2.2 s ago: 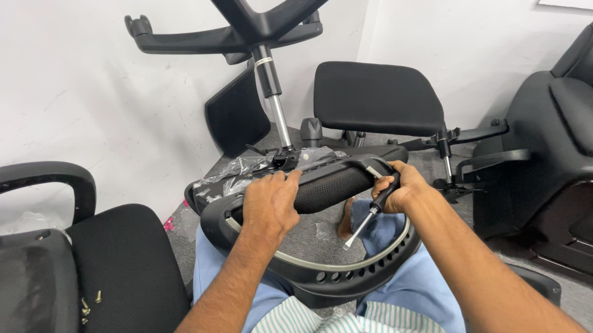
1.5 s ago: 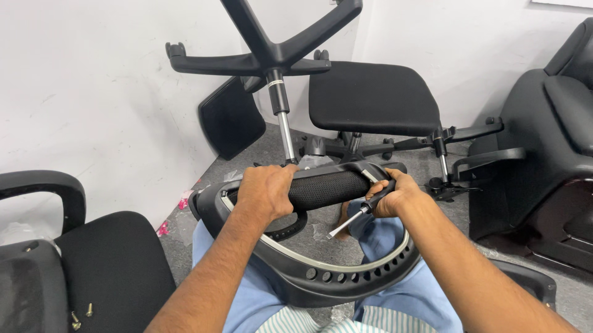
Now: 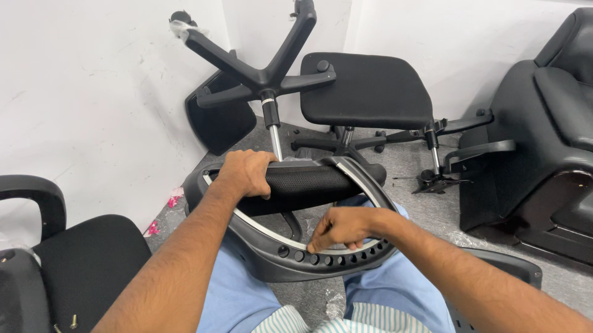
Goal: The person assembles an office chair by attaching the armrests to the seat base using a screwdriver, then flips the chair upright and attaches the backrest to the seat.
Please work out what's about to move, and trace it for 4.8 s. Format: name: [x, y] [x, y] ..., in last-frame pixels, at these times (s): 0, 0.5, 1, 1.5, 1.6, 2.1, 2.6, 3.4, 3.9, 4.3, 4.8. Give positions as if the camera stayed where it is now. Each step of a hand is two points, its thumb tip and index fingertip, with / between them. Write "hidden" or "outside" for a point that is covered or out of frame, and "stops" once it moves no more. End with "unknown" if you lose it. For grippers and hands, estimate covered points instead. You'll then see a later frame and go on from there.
black-handled screwdriver: [379, 230] [403, 235] [389, 228] [386, 220] [385, 221] [383, 210] [399, 205] [424, 246] [422, 230] hidden hidden
left hand: [263, 199]/[274, 165] [262, 196]/[273, 164] [264, 194]/[275, 164] [283, 194]/[289, 157] [295, 206]/[298, 181] [307, 214]/[296, 225] [303, 200]/[294, 210] [298, 177]/[289, 190] [301, 174]/[292, 183] [302, 177]/[304, 167] [285, 147]/[287, 135]
right hand: [309, 252]/[317, 251] [307, 261]/[325, 258] [296, 252]/[330, 253] [297, 242]/[323, 243] [298, 241]/[323, 240] [310, 223]/[322, 228] [309, 206]/[317, 209] [345, 212]/[345, 201] [342, 205]/[342, 190] [346, 183]/[346, 170] [327, 159]/[330, 131]

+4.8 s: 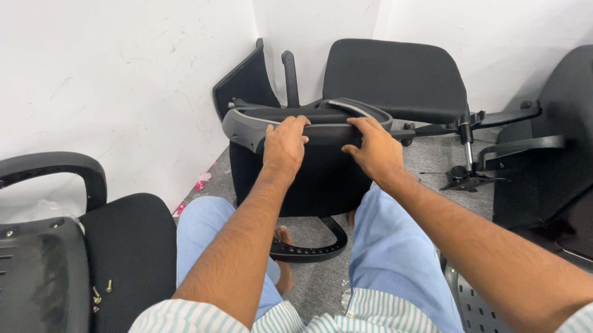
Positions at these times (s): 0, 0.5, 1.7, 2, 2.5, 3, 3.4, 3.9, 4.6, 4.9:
black office chair with armrests and wheeled base: [310, 165] [302, 159] [289, 123] [287, 118] [281, 103] [277, 102] [280, 103] [280, 111] [275, 117] [275, 119]
left hand: [303, 136]/[306, 124] [286, 130]/[280, 110] [295, 201]/[300, 194] [288, 210]/[298, 193] [284, 212]/[296, 191] [288, 218]/[291, 205] [290, 223]/[292, 207] [297, 214]/[298, 204] [309, 231]/[307, 213] [316, 239]/[316, 216]
right hand: [345, 149]/[350, 120] [331, 132]/[331, 111] [310, 74]/[313, 55] [305, 64]/[315, 45] [302, 34]/[305, 13] [299, 26]/[296, 0] [308, 23]/outside [292, 50]/[287, 28] [335, 218]/[334, 203] [342, 217]/[338, 201]

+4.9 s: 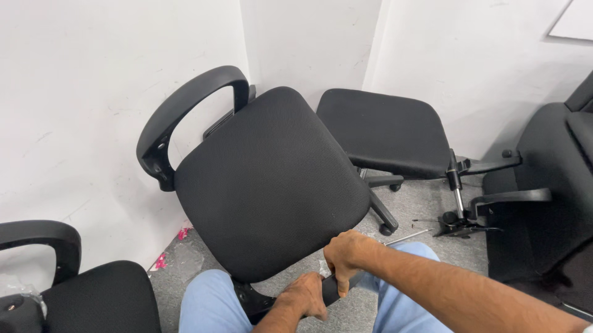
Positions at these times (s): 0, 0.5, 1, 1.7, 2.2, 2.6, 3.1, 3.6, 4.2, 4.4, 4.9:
black office chair with armrests and wheeled base: [271, 183] [273, 183] [269, 182] [285, 184] [276, 184] [280, 182] [278, 179] [283, 185] [283, 198] [279, 199] [278, 199]
black-handled screwdriver: [394, 241] [393, 230] [390, 218] [415, 209] [416, 209] [419, 206] [446, 214] [458, 222] [474, 248] [484, 254] hidden
left hand: [319, 322]/[316, 289] [306, 309]/[304, 292] [295, 302]/[295, 289] [295, 295]/[295, 282] [302, 295]/[304, 261] [245, 301]/[260, 280] [260, 278]/[273, 262] [262, 273]/[272, 262] [263, 296]/[274, 276] [266, 295]/[276, 264] [276, 274]/[284, 250]
right hand: [348, 299]/[341, 275] [338, 289]/[334, 265] [333, 281]/[333, 261] [340, 278]/[352, 258] [339, 274]/[340, 252] [345, 274]/[340, 245] [371, 245]/[351, 228] [374, 243]/[355, 222] [379, 260]/[358, 237] [378, 258]/[358, 233] [383, 239]/[365, 218]

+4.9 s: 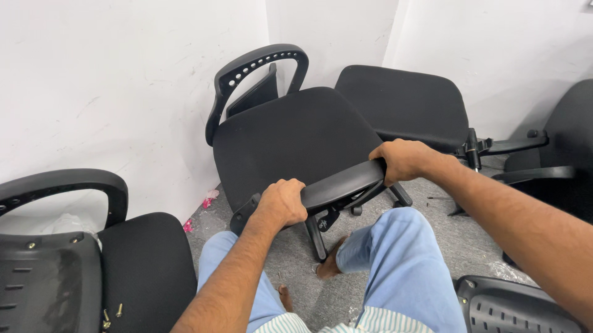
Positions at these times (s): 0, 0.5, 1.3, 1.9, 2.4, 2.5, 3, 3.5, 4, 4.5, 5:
black office chair with armrests and wheeled base: [296, 148] [294, 151] [296, 155] [295, 158] [300, 166] [301, 168] [311, 171] [314, 175] [305, 169] [306, 173] [296, 179]
black-handled screwdriver: hidden hidden [483, 198] [483, 190] hidden hidden hidden hidden hidden [507, 263] [501, 246]
left hand: [292, 212]/[300, 195] [299, 210]/[303, 196] [316, 220]/[310, 200] [327, 229]/[318, 213] [351, 236]/[339, 218] [356, 236]/[342, 217] [359, 225]/[344, 213] [261, 173]/[254, 160] [220, 134]/[185, 131] [209, 147]/[204, 154] [199, 161]/[192, 165]
right hand: [391, 186]/[376, 170] [376, 188]/[357, 165] [374, 181]/[350, 170] [390, 180]/[369, 170] [416, 175]/[388, 161] [418, 186]/[397, 146] [362, 228]/[359, 212] [372, 236]/[368, 211] [376, 235]/[371, 208] [388, 236]/[382, 210] [389, 230]/[391, 208]

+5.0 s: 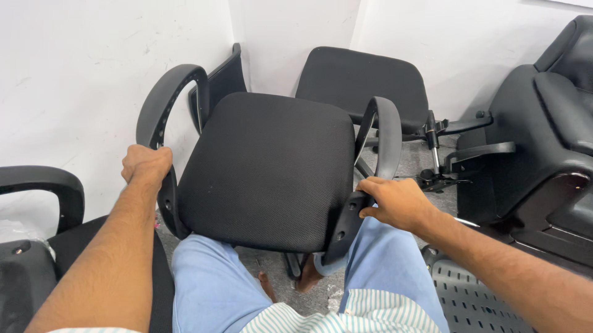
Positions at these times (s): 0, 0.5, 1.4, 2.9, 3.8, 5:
black-handled screwdriver: [465, 222] [459, 210] hidden hidden hidden [393, 208]
left hand: [161, 158]/[154, 163] [159, 158]/[153, 167] [158, 166]/[128, 168] [177, 174]/[150, 188] [184, 172]/[158, 188] [206, 211]/[182, 217]
right hand: [364, 216]/[364, 194] [361, 209]/[358, 185] [356, 196]/[354, 177] [360, 166]/[351, 137] [365, 158]/[357, 134] [351, 180]/[362, 181]

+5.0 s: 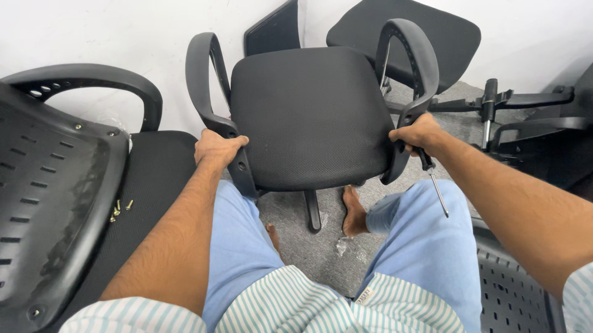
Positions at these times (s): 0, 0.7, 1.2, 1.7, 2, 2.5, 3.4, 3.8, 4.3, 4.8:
black office chair with armrests and wheeled base: [310, 120] [332, 127] [334, 128] [336, 132] [339, 127] [336, 130] [337, 133] [315, 114] stops
black-handled screwdriver: [431, 172] [457, 189] [464, 193] [469, 199] [473, 185] [467, 191] [459, 189] [397, 169] [226, 184] [172, 222]
left hand: [245, 141]/[223, 144] [266, 143]/[242, 145] [264, 143]/[246, 148] [265, 145]/[247, 147] [270, 142]/[249, 142] [268, 145]/[239, 134] [268, 154]/[234, 141] [217, 161]/[199, 151] [65, 211]/[54, 204] [3, 261]/outside
right hand: [391, 137]/[403, 139] [414, 151]/[426, 152] [413, 155]/[427, 158] [412, 162]/[430, 168] [419, 151]/[438, 161] [413, 155]/[430, 167] [412, 169]/[437, 181] [334, 143]/[357, 151] [148, 167]/[156, 169] [106, 202]/[121, 205]

